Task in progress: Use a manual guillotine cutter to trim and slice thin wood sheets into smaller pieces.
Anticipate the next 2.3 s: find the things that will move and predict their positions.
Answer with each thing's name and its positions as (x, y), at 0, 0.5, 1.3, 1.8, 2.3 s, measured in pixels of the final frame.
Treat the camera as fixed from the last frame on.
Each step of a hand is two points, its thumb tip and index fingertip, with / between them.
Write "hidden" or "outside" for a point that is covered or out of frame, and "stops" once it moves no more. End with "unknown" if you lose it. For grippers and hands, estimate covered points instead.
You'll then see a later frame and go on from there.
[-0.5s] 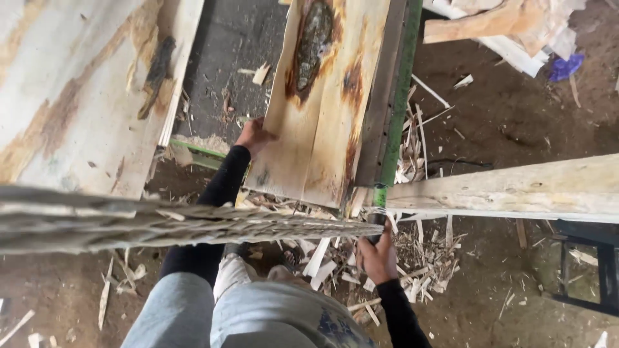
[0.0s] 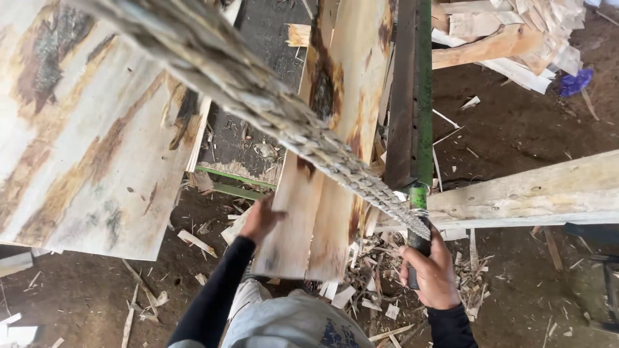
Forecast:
thin wood sheet with dark knot: (334, 121) (343, 120) (349, 117) (334, 118) (332, 118)
green guillotine cutter blade arm: (419, 106) (415, 109) (420, 108) (435, 115) (442, 123)
left hand: (286, 215)/(274, 193) (298, 212)/(285, 190) (288, 208)/(294, 202) (283, 201)/(283, 189) (289, 194)/(286, 184)
right hand: (403, 251)/(415, 214) (396, 252)/(409, 218) (396, 251)/(407, 223) (385, 253)/(409, 224) (391, 261)/(422, 228)

